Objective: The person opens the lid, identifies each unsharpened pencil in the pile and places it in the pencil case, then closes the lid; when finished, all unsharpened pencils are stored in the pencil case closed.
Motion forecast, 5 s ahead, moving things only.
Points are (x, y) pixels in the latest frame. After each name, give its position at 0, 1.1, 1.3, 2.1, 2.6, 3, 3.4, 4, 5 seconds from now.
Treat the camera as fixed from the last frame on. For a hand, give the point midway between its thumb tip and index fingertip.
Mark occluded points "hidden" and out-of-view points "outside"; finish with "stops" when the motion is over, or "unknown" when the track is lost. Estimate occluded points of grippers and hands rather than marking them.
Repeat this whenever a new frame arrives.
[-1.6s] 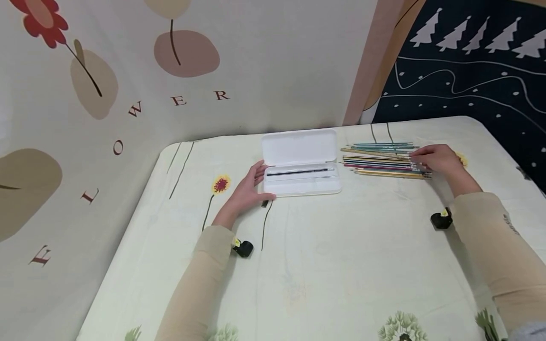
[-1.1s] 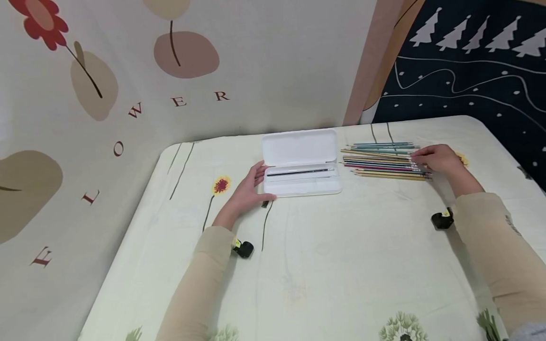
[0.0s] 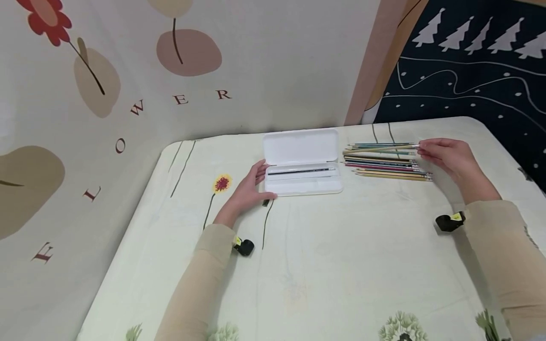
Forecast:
yellow unsharpened pencil: (381, 148) (379, 144) (378, 145) (367, 151) (358, 156) (349, 161) (336, 165) (315, 168) (302, 173)
right hand: (414, 143) (415, 135) (412, 135) (401, 139) (388, 142) (379, 146) (363, 151) (342, 157) (334, 163)

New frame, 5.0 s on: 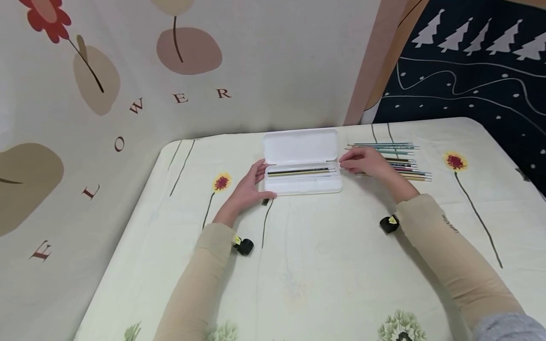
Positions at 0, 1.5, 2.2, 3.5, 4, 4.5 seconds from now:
right hand: (334, 162) (389, 149) (402, 150) (406, 160) (407, 152) (408, 145)

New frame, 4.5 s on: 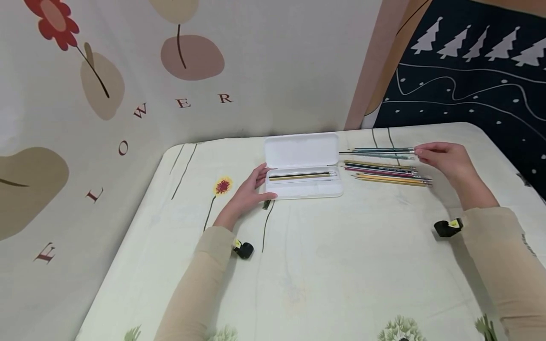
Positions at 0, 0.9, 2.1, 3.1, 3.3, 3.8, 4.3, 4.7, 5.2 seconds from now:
black unsharpened pencil: (378, 152) (380, 138) (355, 146) (325, 162) (318, 167) (310, 174) (307, 179) stops
right hand: (408, 149) (413, 136) (386, 139) (353, 152) (346, 155) (337, 162) (335, 165) (340, 162) (351, 159)

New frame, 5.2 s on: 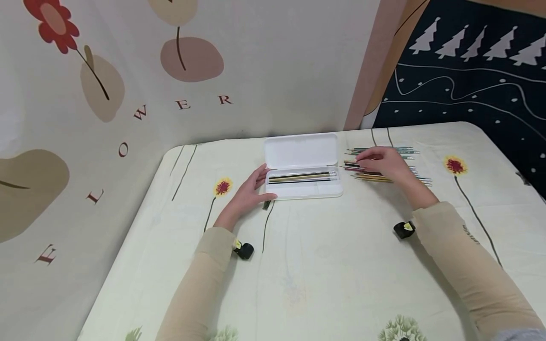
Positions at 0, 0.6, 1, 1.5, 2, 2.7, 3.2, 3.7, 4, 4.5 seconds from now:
yellow unsharpened pencil: (378, 163) (378, 163) (378, 163) (378, 163) (378, 163) (378, 164) (377, 164) (378, 158) (380, 147) (370, 144)
right hand: (350, 159) (370, 156) (383, 154) (395, 154) (403, 156) (404, 166) (404, 167) (406, 153) (412, 144) (402, 141)

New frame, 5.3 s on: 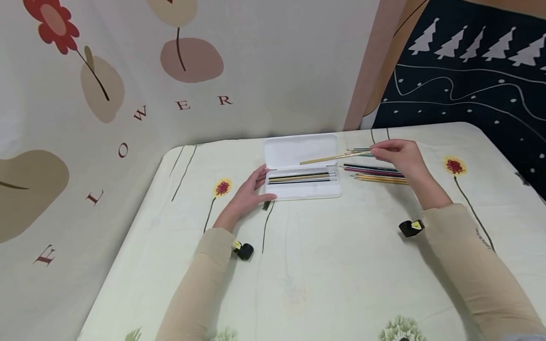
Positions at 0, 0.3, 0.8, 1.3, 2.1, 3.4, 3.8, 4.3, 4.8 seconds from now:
yellow unsharpened pencil: (335, 157) (325, 163) (310, 172) (306, 177) stops
right hand: (364, 147) (353, 151) (337, 159) (330, 166) (343, 164) (387, 159) (398, 160) (409, 164) (404, 170)

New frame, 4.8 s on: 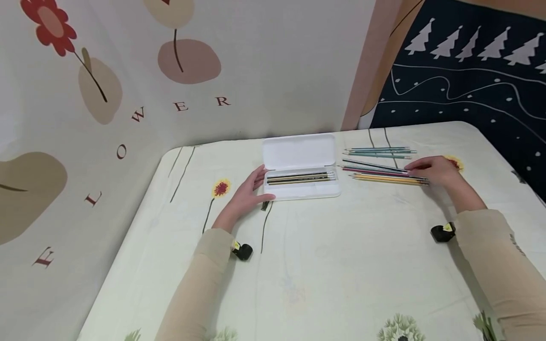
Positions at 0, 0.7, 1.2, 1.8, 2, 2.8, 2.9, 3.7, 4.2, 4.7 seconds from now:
black unsharpened pencil: (376, 166) (377, 164) (378, 158) (368, 157) (364, 157) (335, 162) (333, 163) (305, 177) (301, 180) (301, 180)
right hand: (402, 169) (405, 162) (409, 154) (399, 151) (393, 150) (364, 151) (361, 152) (328, 168) (334, 167) (351, 165)

